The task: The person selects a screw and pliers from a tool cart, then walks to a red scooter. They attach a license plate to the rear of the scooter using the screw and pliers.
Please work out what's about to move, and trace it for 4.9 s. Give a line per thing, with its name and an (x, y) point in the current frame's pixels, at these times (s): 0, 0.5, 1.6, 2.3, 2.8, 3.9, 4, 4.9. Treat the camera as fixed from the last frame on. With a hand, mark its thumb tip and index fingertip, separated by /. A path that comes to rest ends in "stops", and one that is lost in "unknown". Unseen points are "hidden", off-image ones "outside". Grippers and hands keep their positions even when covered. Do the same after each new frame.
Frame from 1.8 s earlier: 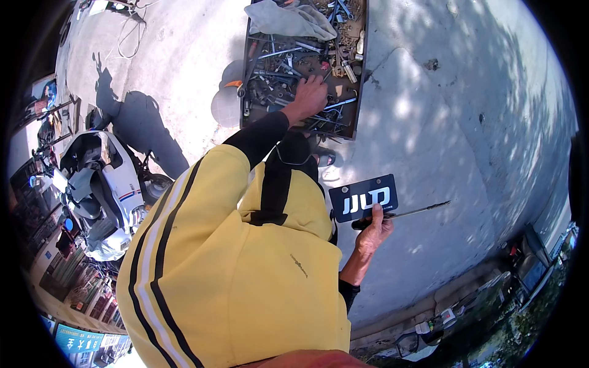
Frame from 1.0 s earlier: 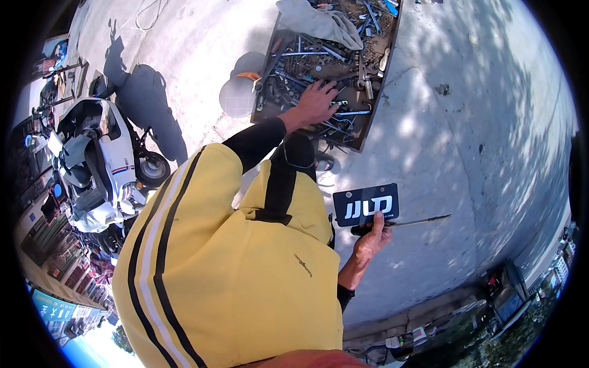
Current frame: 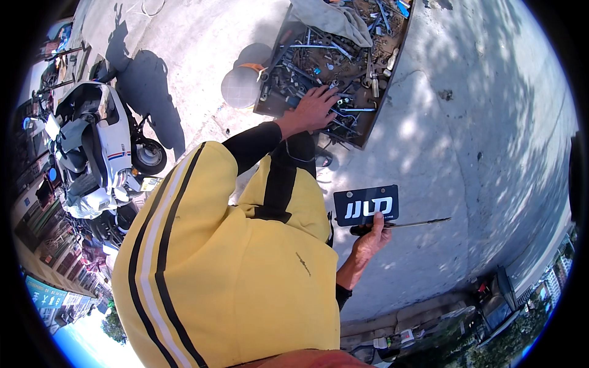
left hand: (334, 115)/(338, 98) (334, 92)/(330, 70) (311, 96)/(311, 79) (318, 79)/(316, 68) (314, 68)/(311, 64) (335, 102)/(338, 95) (334, 101)/(338, 94) (375, 204)/(382, 193)

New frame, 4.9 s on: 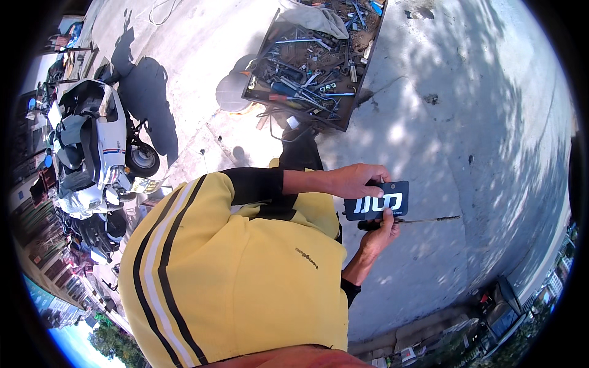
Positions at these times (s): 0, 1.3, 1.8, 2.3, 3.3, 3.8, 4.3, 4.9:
black license plate with white lettering: (377, 201) (458, 191) (468, 154) (488, 147) (492, 153) (491, 156) (493, 157) (486, 165)
long black-handled screwdriver: (410, 221) (476, 211) (492, 159) (507, 145) (510, 147) (506, 145) (507, 151) (497, 139)
left hand: (382, 195)/(387, 184) (460, 199)/(463, 196) (478, 157)/(480, 152) (490, 153)/(497, 150) (489, 138)/(491, 132) (491, 140)/(491, 139) (497, 138)/(494, 136) (488, 152)/(484, 152)
right hand: (390, 209)/(384, 211) (462, 200)/(458, 196) (477, 155)/(471, 160) (494, 148)/(490, 155) (499, 153)/(494, 158) (500, 156)/(492, 157) (503, 156)/(495, 151) (491, 162)/(495, 146)

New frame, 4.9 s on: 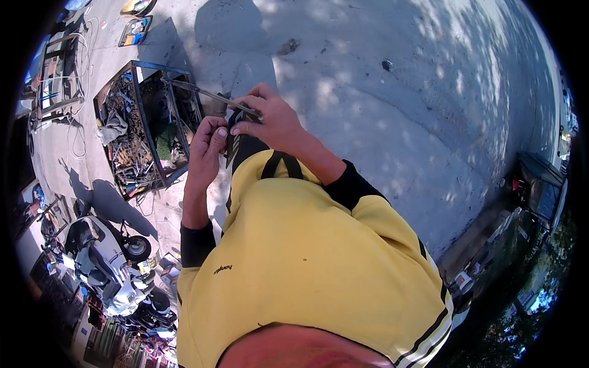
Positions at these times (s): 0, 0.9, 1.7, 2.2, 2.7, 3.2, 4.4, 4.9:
black license plate with white lettering: (234, 140) (249, 143) (233, 147) (210, 153) (190, 146) (177, 163) (191, 141) (182, 148)
long black-handled screwdriver: (221, 98) (225, 115) (225, 104) (209, 101) (192, 100) (170, 124) (196, 95) (182, 99)
left hand: (222, 127)/(227, 125) (231, 124)/(238, 131) (219, 129)/(227, 131) (186, 127)/(194, 140) (125, 155)/(126, 157) (149, 146)/(149, 139) (187, 140)/(182, 130) (178, 145)/(175, 143)
right hand: (235, 133)/(234, 103) (242, 142)/(250, 124) (233, 140)/(240, 124) (212, 138)/(219, 123) (191, 136)/(196, 126) (178, 152)/(179, 143) (191, 128)/(194, 124) (180, 130)/(186, 124)

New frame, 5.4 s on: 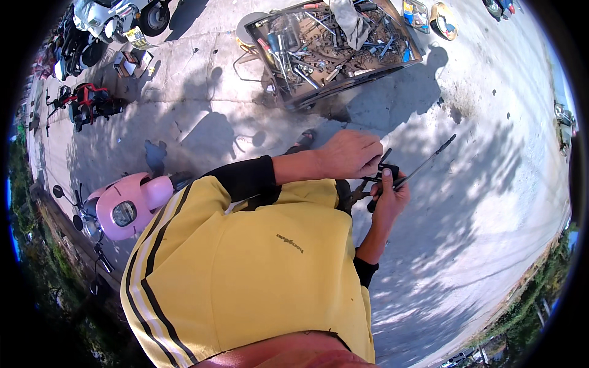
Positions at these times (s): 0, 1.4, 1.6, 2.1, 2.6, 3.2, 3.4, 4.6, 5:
black license plate with white lettering: (370, 175) (400, 137) (404, 138) (406, 133) (387, 111) (375, 107) (373, 108) (360, 109) (365, 108)
long black-handled screwdriver: (411, 174) (431, 114) (429, 113) (435, 115) (419, 95) (408, 95) (406, 97) (395, 92) (399, 101)
left hand: (373, 156)/(373, 150) (398, 129)/(402, 118) (403, 133)/(406, 119) (405, 128)/(410, 115) (386, 101)/(388, 94) (374, 93)/(373, 88) (374, 93)/(372, 88) (364, 91)/(367, 91) (342, 78)/(348, 82)
right hand: (389, 169)/(388, 170) (410, 118)/(409, 123) (411, 119)/(409, 125) (417, 115)/(412, 120) (399, 96)/(397, 104) (390, 93)/(387, 100) (388, 94)/(385, 101) (371, 95)/(375, 101) (378, 95)/(382, 102)

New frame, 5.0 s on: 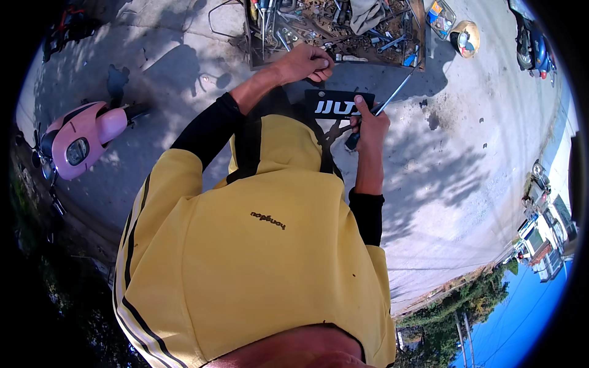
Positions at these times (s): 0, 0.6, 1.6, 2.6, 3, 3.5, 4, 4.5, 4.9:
black license plate with white lettering: (339, 105) (348, 110) (350, 123) (345, 123) (345, 126) (344, 130) (344, 134) (344, 127) (339, 118)
long black-handled screwdriver: (378, 112) (392, 115) (395, 136) (392, 139) (390, 140) (387, 144) (387, 150) (389, 138) (391, 127)
small metal nut: hidden hidden hidden hidden hidden hidden hidden (308, 27) (340, 58)
left hand: (327, 63)/(331, 68) (302, 46)/(309, 38) (316, 43)/(326, 31) (306, 23)/(305, 19) (310, 21)/(303, 19) (309, 24)/(306, 18) (311, 18)/(304, 15) (304, 25)/(306, 22) (335, 55)/(344, 58)
right hand: (358, 97)/(359, 105) (366, 103)/(368, 111) (367, 122)/(368, 128) (365, 124)/(365, 129) (362, 127)/(364, 133) (359, 131)/(360, 137) (360, 135)/(361, 141) (359, 126)/(361, 132) (356, 118)/(358, 121)

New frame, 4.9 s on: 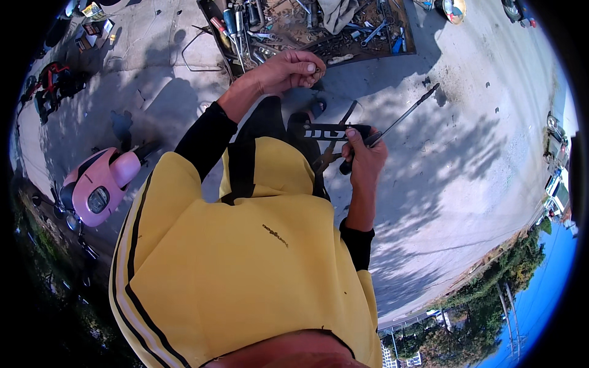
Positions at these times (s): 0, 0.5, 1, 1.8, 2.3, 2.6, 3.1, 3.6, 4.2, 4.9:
black license plate with white lettering: (333, 132) (326, 132) (327, 132) (321, 110) (316, 123) (320, 128) (317, 130) (317, 131) (310, 130) (311, 129)
long black-handled screwdriver: (388, 130) (386, 122) (387, 123) (369, 93) (372, 105) (377, 112) (374, 118) (374, 121) (368, 122) (364, 126)
small metal nut: (318, 70) (341, 115) (349, 120) (340, 110) (334, 103) (338, 114) (338, 115) (336, 117) (328, 115) (329, 114)
left hand: (313, 68)/(323, 68) (338, 115)/(348, 116) (344, 121)/(351, 121) (329, 97)/(340, 87) (330, 108)/(338, 105) (332, 113)/(341, 112) (335, 114)/(339, 116) (329, 120)/(336, 117) (323, 118)/(330, 113) (323, 119)/(332, 113)
right hand: (350, 129)/(354, 130) (343, 125)/(352, 127) (347, 126)/(355, 125) (337, 97)/(347, 96) (337, 109)/(347, 108) (339, 118)/(348, 117) (337, 123)/(348, 119) (336, 124)/(347, 121) (333, 122)/(344, 122) (330, 124)/(342, 122)

